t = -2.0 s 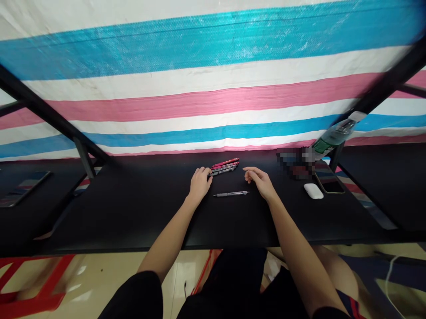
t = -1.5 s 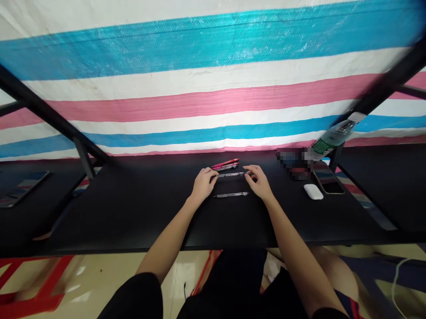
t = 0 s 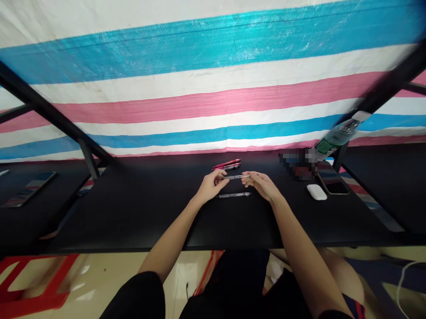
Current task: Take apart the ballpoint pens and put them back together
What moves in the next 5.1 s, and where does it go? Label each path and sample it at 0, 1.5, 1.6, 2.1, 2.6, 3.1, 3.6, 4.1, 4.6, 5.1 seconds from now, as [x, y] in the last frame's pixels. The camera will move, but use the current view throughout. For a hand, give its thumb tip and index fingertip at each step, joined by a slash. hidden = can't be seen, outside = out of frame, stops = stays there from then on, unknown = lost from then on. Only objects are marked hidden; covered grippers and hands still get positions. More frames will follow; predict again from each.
clear ballpoint pen with grey grip: [234, 177] [217, 172] [217, 172] [220, 174] [220, 173] [218, 172] [218, 171] stops
left hand: [227, 179]/[227, 177] [218, 171]/[218, 177] [218, 172]/[218, 176] [218, 174]/[218, 174] [219, 175]/[218, 174] [216, 173]/[217, 172] [215, 170]/[216, 171] [216, 172]/[214, 171] [217, 172]/[213, 171] [218, 172]/[218, 169]
right hand: [250, 174]/[243, 175] [261, 166]/[256, 168] [263, 166]/[258, 167] [261, 167]/[257, 167] [261, 167]/[256, 167] [261, 167]/[256, 167] [261, 167]/[256, 167] [257, 169]/[254, 168] [255, 171]/[251, 167] [262, 167]/[257, 162]

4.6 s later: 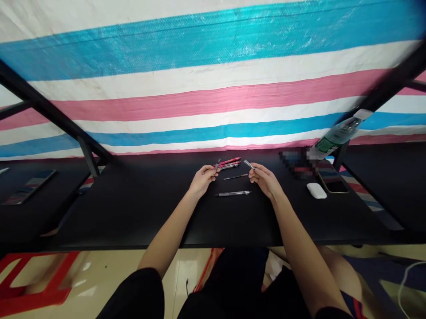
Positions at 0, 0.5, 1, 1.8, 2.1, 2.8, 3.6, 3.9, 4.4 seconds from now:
clear pen rear barrel: [250, 166] [259, 161] [260, 161] [258, 162] [258, 162] [258, 163] [254, 164] [253, 168] [254, 171]
right hand: [255, 169]/[251, 165] [262, 166]/[257, 161] [263, 164]/[257, 161] [258, 167]/[256, 162] [260, 166]/[255, 162] [259, 166]/[256, 163] [254, 168]/[254, 163] [254, 171]/[252, 168] [256, 174]/[253, 172]

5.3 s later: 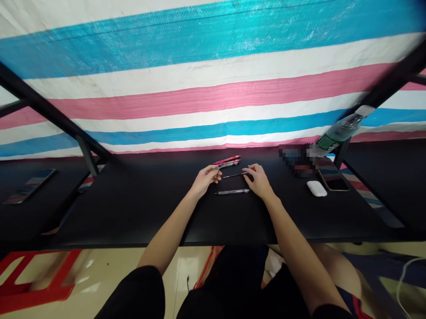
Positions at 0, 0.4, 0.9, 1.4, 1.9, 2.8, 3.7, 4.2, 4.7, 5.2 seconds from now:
clear ballpoint pen with grey grip: [219, 167] [219, 167] [217, 167] [217, 165] [217, 165] [221, 167] [225, 171] [226, 176] [225, 169] [224, 169]
thin black ink refill: [235, 175] [234, 178] [239, 172] [246, 164] [246, 163] [240, 166] [238, 170] [235, 176] [235, 166] [235, 165]
left hand: [220, 171]/[220, 168] [219, 168]/[221, 170] [216, 166]/[221, 171] [219, 170]/[218, 168] [215, 164]/[216, 169] [220, 169]/[220, 169] [223, 174]/[223, 170] [228, 179]/[229, 176] [223, 171]/[224, 171] [222, 170]/[222, 172]
right hand: [245, 175]/[240, 171] [243, 177]/[241, 177] [246, 170]/[246, 175] [254, 167]/[253, 167] [259, 164]/[254, 164] [256, 166]/[248, 166] [255, 167]/[247, 168] [247, 175]/[238, 170] [261, 169]/[257, 167] [259, 165]/[256, 166]

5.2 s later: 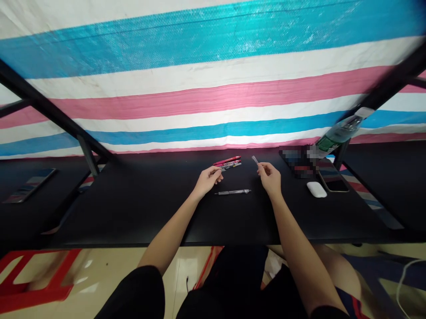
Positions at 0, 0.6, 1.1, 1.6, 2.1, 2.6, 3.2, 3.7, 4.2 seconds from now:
clear ballpoint pen with grey grip: [224, 169] [224, 170] [223, 172] [230, 171] stops
clear pen rear barrel: [258, 163] [247, 167] [247, 170] hidden hidden hidden hidden hidden hidden
right hand: [259, 165]/[256, 166] [253, 167]/[248, 168] [253, 169]/[253, 167] [251, 170]/[246, 167] stops

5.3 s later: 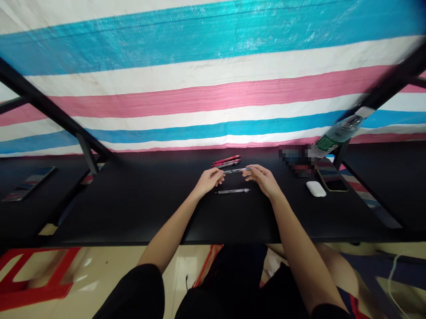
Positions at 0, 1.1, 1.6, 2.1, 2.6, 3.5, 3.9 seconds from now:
clear ballpoint pen with grey grip: [234, 171] [234, 171] [234, 172] [235, 172] [236, 172] [258, 175] [267, 171]
right hand: [252, 169]/[247, 168] [251, 169]/[246, 168] [252, 169]/[246, 168] [251, 169]/[247, 168] [251, 169]/[247, 168] [272, 158]/[266, 160] [302, 161]/[285, 176]

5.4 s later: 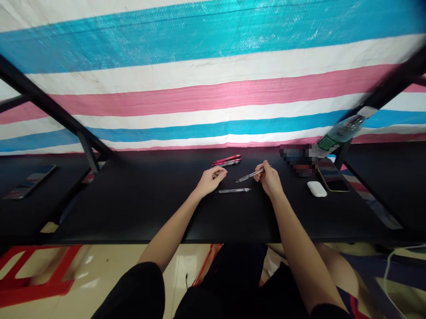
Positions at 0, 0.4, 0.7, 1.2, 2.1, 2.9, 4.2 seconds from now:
clear ballpoint pen with grey grip: [252, 175] [238, 178] [235, 179] [234, 182] [234, 187] stops
clear ballpoint pen with grey grip: hidden hidden hidden [227, 164] [225, 166] [232, 173] [234, 174]
left hand: [226, 172]/[227, 174] [230, 183]/[231, 181] [227, 182]/[228, 183] [224, 181]/[225, 182] [213, 171]/[217, 170] [222, 173]/[223, 172] [227, 177]/[227, 175]
right hand: [265, 160]/[257, 170] [246, 172]/[242, 175] [243, 174]/[240, 176] [246, 171]/[243, 175] [246, 171]/[243, 175] [242, 176]/[241, 177] [245, 174]/[242, 172]

